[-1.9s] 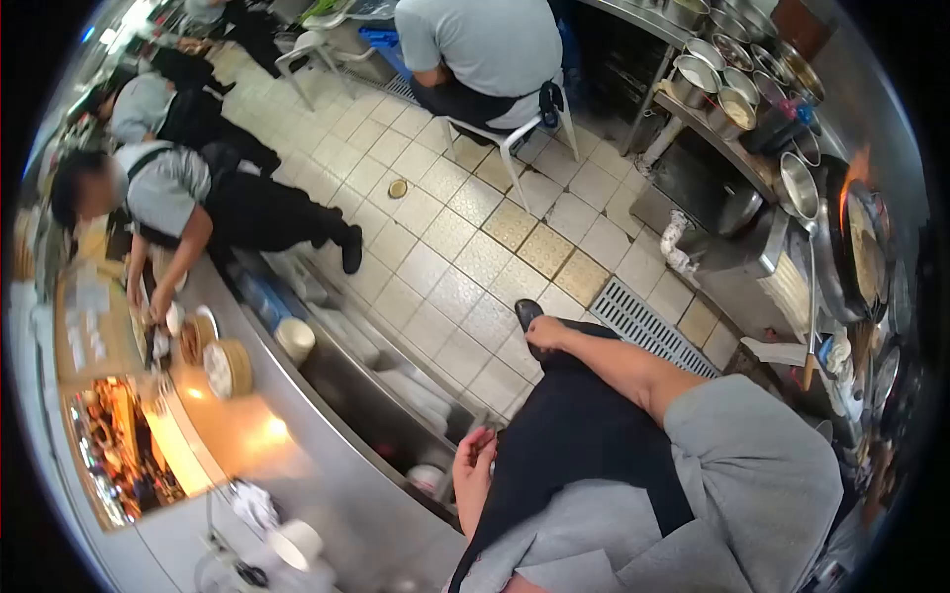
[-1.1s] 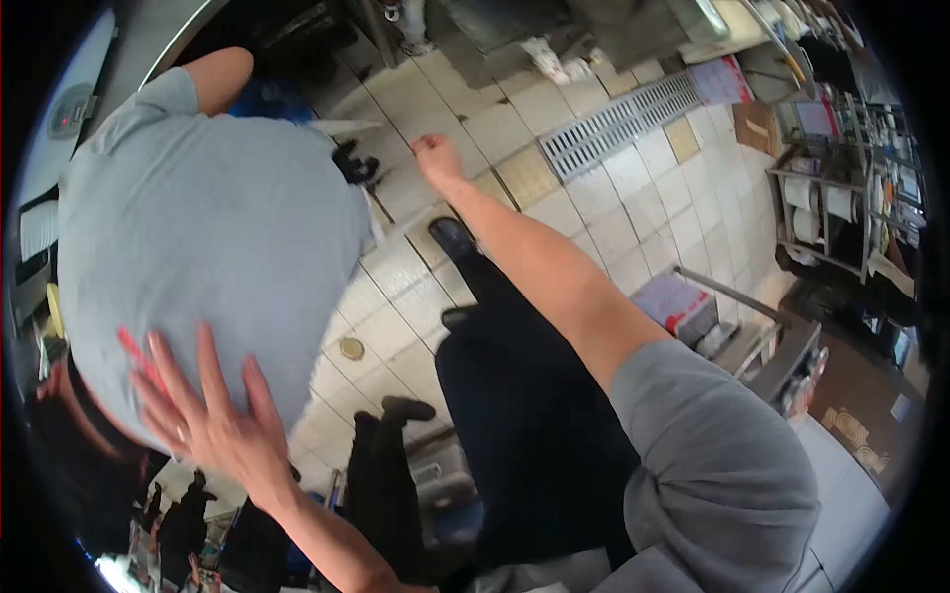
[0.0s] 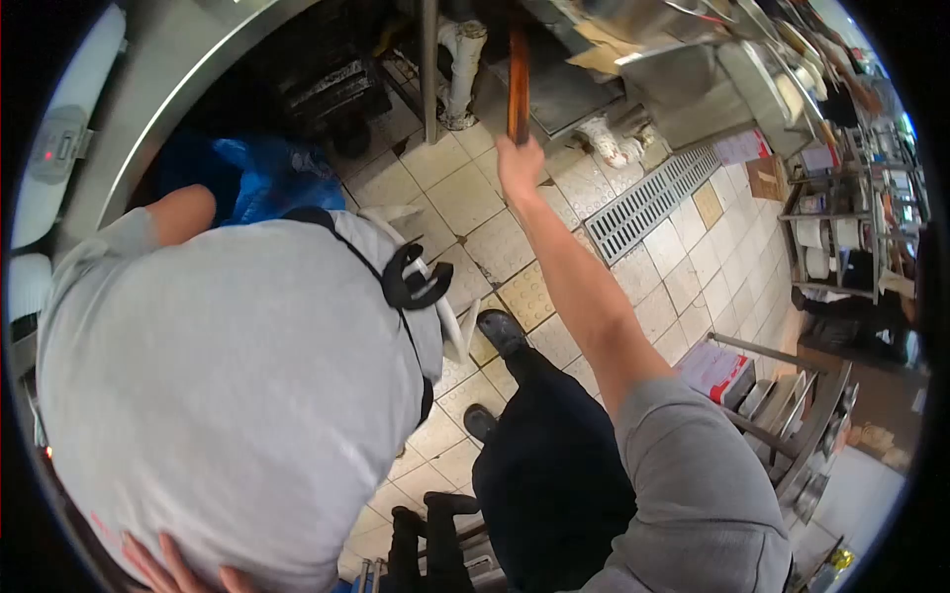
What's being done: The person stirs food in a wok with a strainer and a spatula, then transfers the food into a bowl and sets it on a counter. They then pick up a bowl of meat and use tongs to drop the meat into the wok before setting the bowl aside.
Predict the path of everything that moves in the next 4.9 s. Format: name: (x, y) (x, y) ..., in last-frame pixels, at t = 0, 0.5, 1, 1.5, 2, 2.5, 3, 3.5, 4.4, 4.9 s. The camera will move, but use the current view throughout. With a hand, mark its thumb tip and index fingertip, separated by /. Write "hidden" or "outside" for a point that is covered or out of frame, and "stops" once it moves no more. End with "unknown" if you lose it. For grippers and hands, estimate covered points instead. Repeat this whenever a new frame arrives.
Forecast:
large mesh strainer with wooden handle: (518, 67) (664, 257) (818, 345) (896, 302) hidden hidden hidden hidden hidden hidden
left hand: (223, 567)/(159, 529) outside (746, 495)/(729, 475) (853, 421)/(847, 413) (903, 254)/(899, 242) (877, 112)/(874, 112) (813, 14)/(813, 14) unknown
right hand: (502, 138)/(507, 142) (637, 449)/(638, 451) (765, 502)/(761, 493) (850, 427)/(848, 419) (889, 314)/(884, 308) (862, 240)/(858, 240) (836, 259)/(834, 263) (842, 216)/(841, 219) (841, 196)/(839, 200) (845, 185)/(843, 185)

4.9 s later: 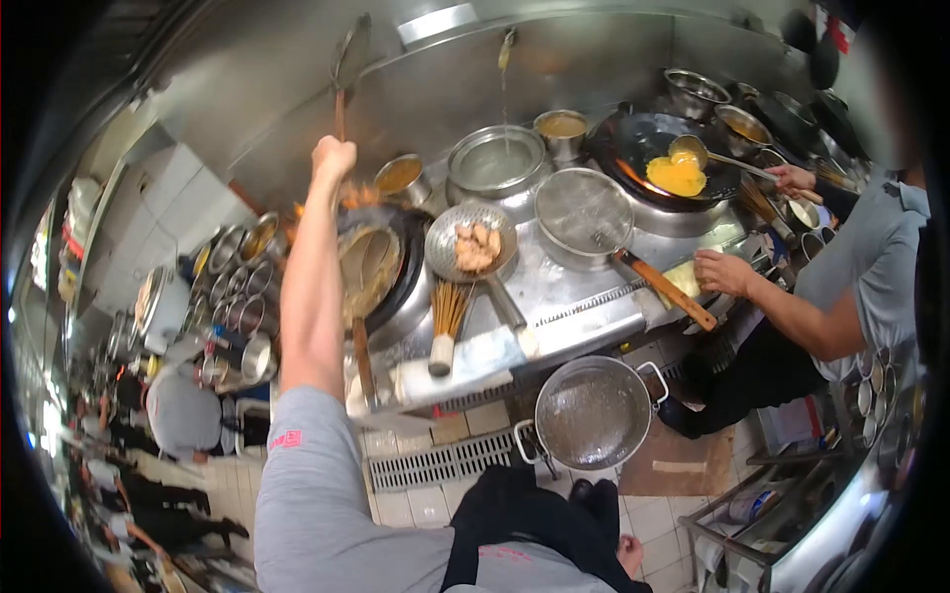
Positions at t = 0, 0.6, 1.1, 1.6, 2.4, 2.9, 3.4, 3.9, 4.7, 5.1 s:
large mesh strainer with wooden handle: (347, 62) (425, 302) (375, 322) (282, 276) (333, 265) (305, 287) (274, 316) (261, 310) (259, 307) (277, 301)
smaller mesh strainer with wooden handle: (367, 270) (367, 270) (364, 271) (321, 253) (287, 297) (290, 296) (266, 312) (257, 335) (256, 329) (255, 302)
batch of sliced meat pieces: (365, 282) (365, 282) (365, 282) (365, 282) (365, 282) (365, 282) (365, 282) (328, 297) (309, 321) (309, 321)
left hand: (351, 148)/(348, 157) (505, 453)/(505, 428) (379, 392)/(347, 386) (331, 363)/(338, 370) (307, 418)/(313, 423) (305, 405)/(315, 411) (296, 444)/(303, 448) (288, 461)/(294, 466) (290, 451)/(297, 455) (291, 440)/(297, 447)
right hand: (622, 538)/(622, 538) (523, 479)/(504, 476) (470, 480)/(463, 456) (408, 456)/(414, 438) (387, 342)/(393, 339) (375, 355)/(381, 353) (346, 356)/(357, 356) (333, 362)/(344, 357) (334, 353)/(346, 347) (359, 367)/(365, 362)

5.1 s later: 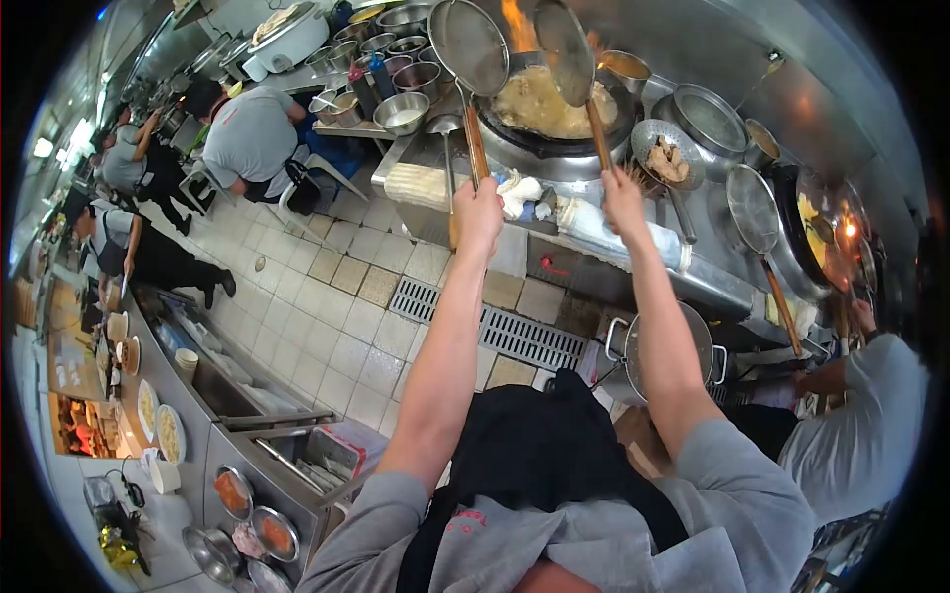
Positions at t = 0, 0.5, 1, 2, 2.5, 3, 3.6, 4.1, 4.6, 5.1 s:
large mesh strainer with wooden handle: (568, 62) (582, 63) (612, 80) (523, 63) (550, 46) (544, 48) (554, 58) (550, 66) (550, 56) (557, 57)
smaller mesh strainer with wooden handle: (469, 56) (479, 64) (477, 73) (465, 83) (467, 81) (473, 77) (474, 73) (473, 66) (484, 68) (471, 68)
right hand: (605, 166)/(599, 168) (611, 144)/(607, 147) (630, 154)/(627, 167) (577, 150)/(576, 153) (612, 130)/(604, 134) (611, 135)/(605, 137) (600, 166)/(605, 156) (594, 157)/(588, 161) (588, 137)/(585, 147) (608, 132)/(604, 139)

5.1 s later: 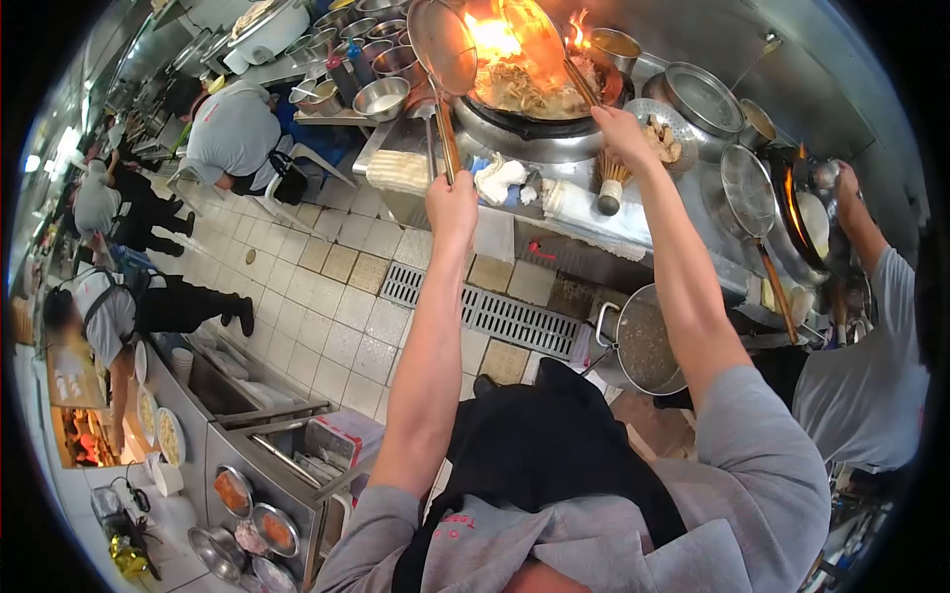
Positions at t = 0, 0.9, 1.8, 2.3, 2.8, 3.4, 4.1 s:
large mesh strainer with wooden handle: (537, 36) (594, 54) (609, 25) (642, 29) (540, 36) (527, 30) (523, 27)
smaller mesh strainer with wooden handle: (442, 52) (516, 40) (500, 36) (494, 35) (472, 42) (455, 52) (449, 54)
batch of sliced meat pieces: (527, 86) (553, 65) (558, 70) (559, 68) (539, 77) (533, 80) (527, 83)
left hand: (467, 173)/(466, 183) (527, 114)/(522, 129) (509, 119)/(511, 131) (502, 133)/(508, 150) (497, 136)/(500, 148) (478, 145)/(481, 157) (474, 152)/(479, 167)
right hand: (594, 113)/(590, 120) (631, 115)/(628, 128) (669, 109)/(667, 119) (664, 92)/(665, 90) (612, 126)/(609, 124) (593, 112)/(594, 117) (584, 98)/(589, 101)

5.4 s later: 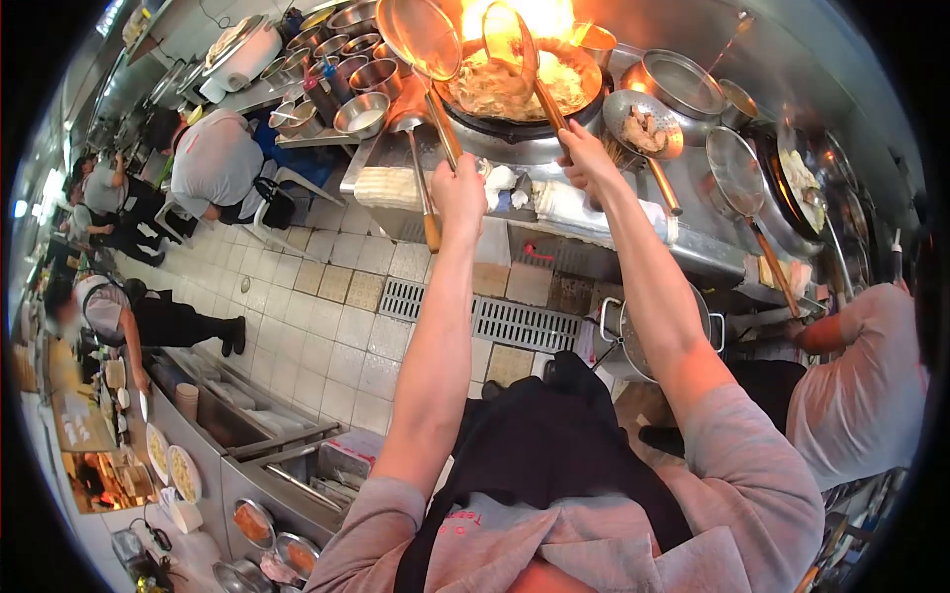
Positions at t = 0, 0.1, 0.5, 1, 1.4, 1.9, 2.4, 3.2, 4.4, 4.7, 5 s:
large mesh strainer with wooden handle: (512, 47) (516, 49) (530, 50) (558, 46) (570, 44) (541, 10) (461, 22) (505, 38) (481, 47) (473, 42) (460, 42)
smaller mesh strainer with wooden handle: (422, 42) (440, 29) (564, 27) (622, 28) (664, 33) (643, 57) (597, 42) (584, 53) (558, 73) (543, 62) (541, 52)
batch of sliced meat pieces: (509, 85) (512, 84) (520, 77) (520, 77) (520, 77) (520, 77) (520, 77) (545, 77) (536, 88) (534, 83) (535, 79)
left hand: (467, 153)/(471, 163) (481, 143)/(484, 157) (567, 146)/(559, 146) (579, 131)/(599, 139) (591, 117)/(583, 123) (548, 104)/(541, 107) (440, 117)/(435, 112) (462, 137)/(459, 120) (455, 153)/(451, 149) (456, 146)/(448, 141) (445, 146)/(439, 142)
right hand: (564, 134)/(562, 125) (562, 133)/(559, 121) (553, 111)/(546, 129) (589, 143)/(583, 142) (671, 151)/(664, 154) (643, 158)/(642, 157) (611, 108)/(611, 105) (626, 122)/(624, 109) (622, 129)/(618, 120) (619, 114)/(615, 107) (617, 108)/(613, 101)

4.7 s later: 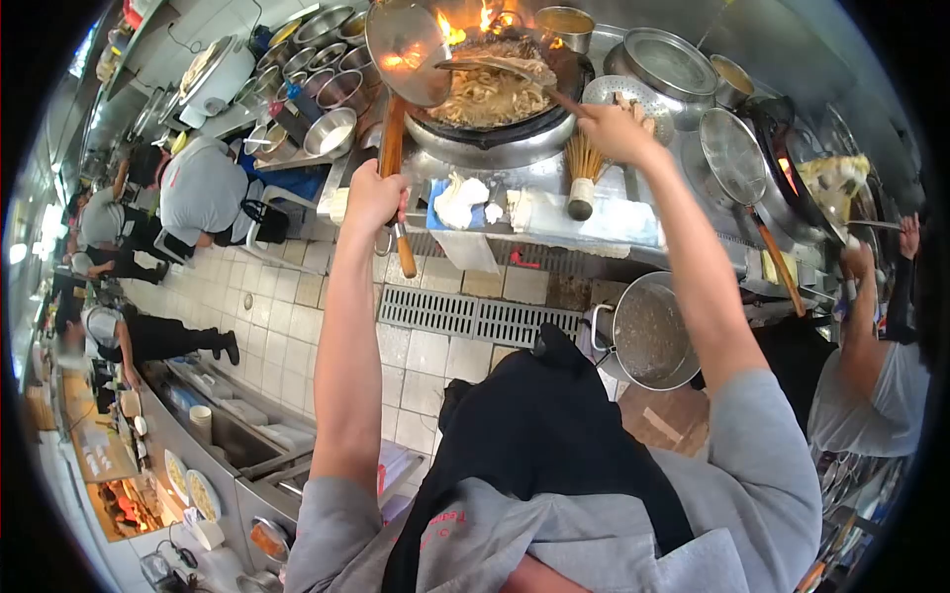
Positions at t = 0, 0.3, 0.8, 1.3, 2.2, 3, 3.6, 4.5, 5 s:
large mesh strainer with wooden handle: (407, 59) (394, 61) (412, 63) (424, 41) (397, 47) (444, 45) (416, 18) (445, 30) (423, 11)
smaller mesh strainer with wooden handle: (493, 67) (491, 54) (556, 33) (516, 24) (557, 32) (524, 26) outside (527, 38) outside
batch of sliced meat pieces: (487, 92) (488, 86) (494, 82) (488, 74) (485, 88) (496, 55) (489, 62) (490, 70) (483, 65)
left hand: (403, 179)/(394, 175) (392, 179)/(386, 176) (404, 150)/(398, 150) (416, 146)/(408, 140) (373, 170)/(372, 153) (456, 148)/(452, 148) (411, 142)/(407, 135) (444, 132)/(443, 129) (403, 133)/(400, 118)
right hand: (587, 117)/(583, 108) (583, 109)/(581, 100) (592, 94)/(588, 105) (584, 82)/(587, 101) (626, 106)/(623, 117) (569, 81)/(566, 95) (631, 70)/(626, 81) (558, 100)/(556, 113) (600, 69)/(598, 78)

